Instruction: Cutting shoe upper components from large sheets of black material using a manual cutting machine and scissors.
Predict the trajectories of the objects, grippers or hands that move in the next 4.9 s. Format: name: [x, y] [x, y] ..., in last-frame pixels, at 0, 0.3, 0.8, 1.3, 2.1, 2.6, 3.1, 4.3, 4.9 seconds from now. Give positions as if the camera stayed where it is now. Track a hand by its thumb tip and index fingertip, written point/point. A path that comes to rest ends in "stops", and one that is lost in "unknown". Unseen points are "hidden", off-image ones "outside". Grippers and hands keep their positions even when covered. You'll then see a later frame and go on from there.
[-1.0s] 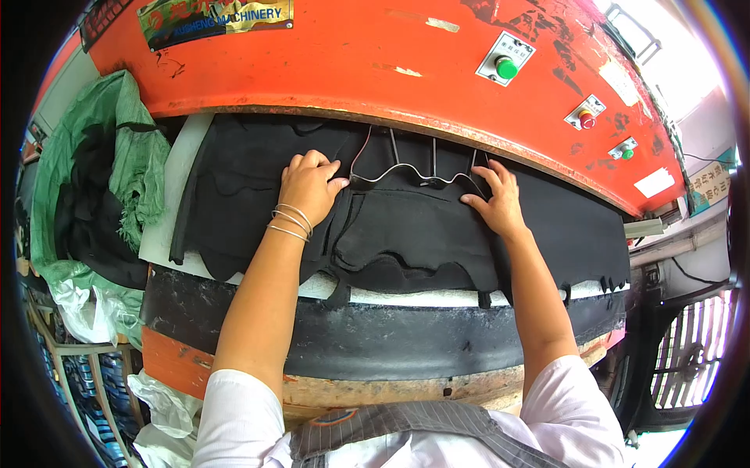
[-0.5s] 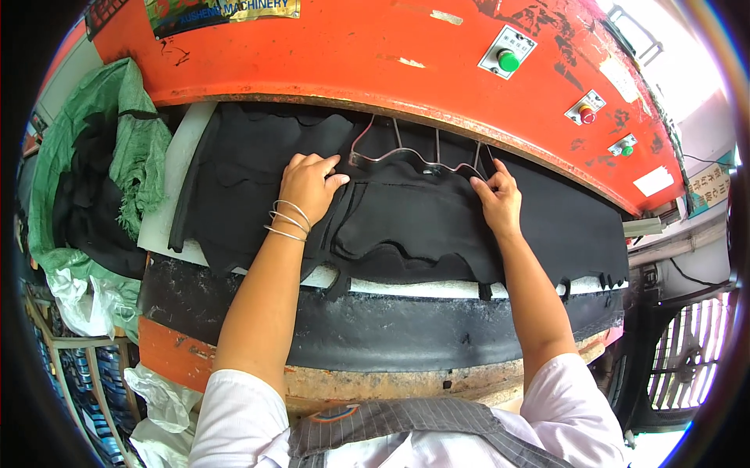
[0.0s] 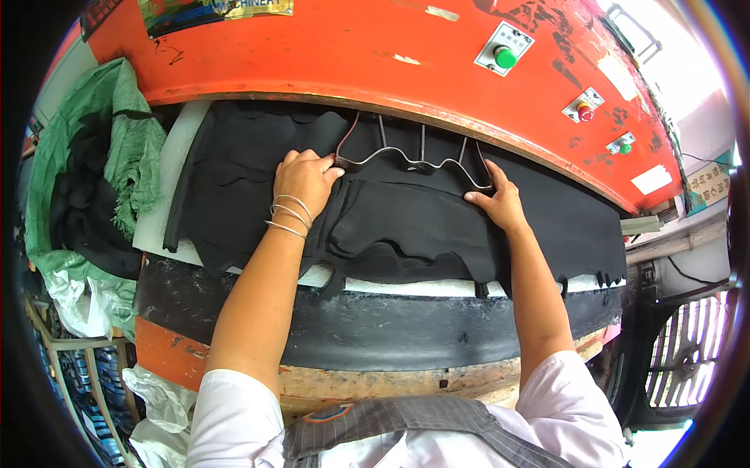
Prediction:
metal cutting die: [412, 149] [412, 150] [447, 163] hidden hidden [407, 171] [408, 168] [588, 244] [557, 243]
sliding press table with wooden handle: [382, 318] [382, 318] [382, 318] [382, 318] [393, 271] [428, 314] stops
left hand: [337, 171]/[331, 159] [331, 168]/[325, 160] [375, 149]/[365, 133] [520, 200]/[488, 205] [387, 377]/[370, 374] [330, 189]/[323, 183] [332, 193]/[325, 186] [454, 210]/[450, 178] [480, 288]/[477, 273]
right hand: [466, 197]/[488, 160] [462, 194]/[480, 160] [568, 179]/[576, 171] [638, 176]/[653, 174] [450, 275]/[455, 257] [457, 218]/[463, 214] [482, 189]/[496, 142] [583, 219]/[581, 210] [572, 276]/[579, 257]

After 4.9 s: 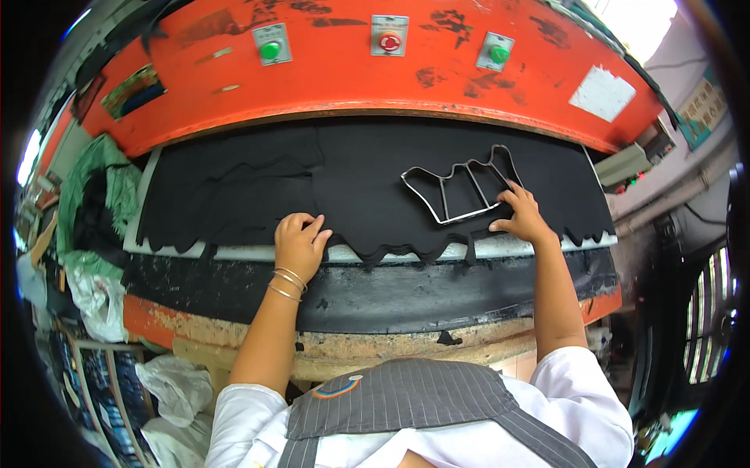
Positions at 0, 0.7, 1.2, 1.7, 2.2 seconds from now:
metal cutting die: [462, 187] [390, 198] [393, 202] [385, 211] hidden
left hand: [329, 230]/[322, 216] [339, 236]/[328, 226] [338, 236]/[330, 227] [331, 234]/[320, 218] [290, 176]/[275, 194]
right hand: [493, 223]/[502, 200] [430, 233]/[440, 218] [452, 235]/[461, 224] [472, 208]/[491, 184] [561, 125]/[588, 116]

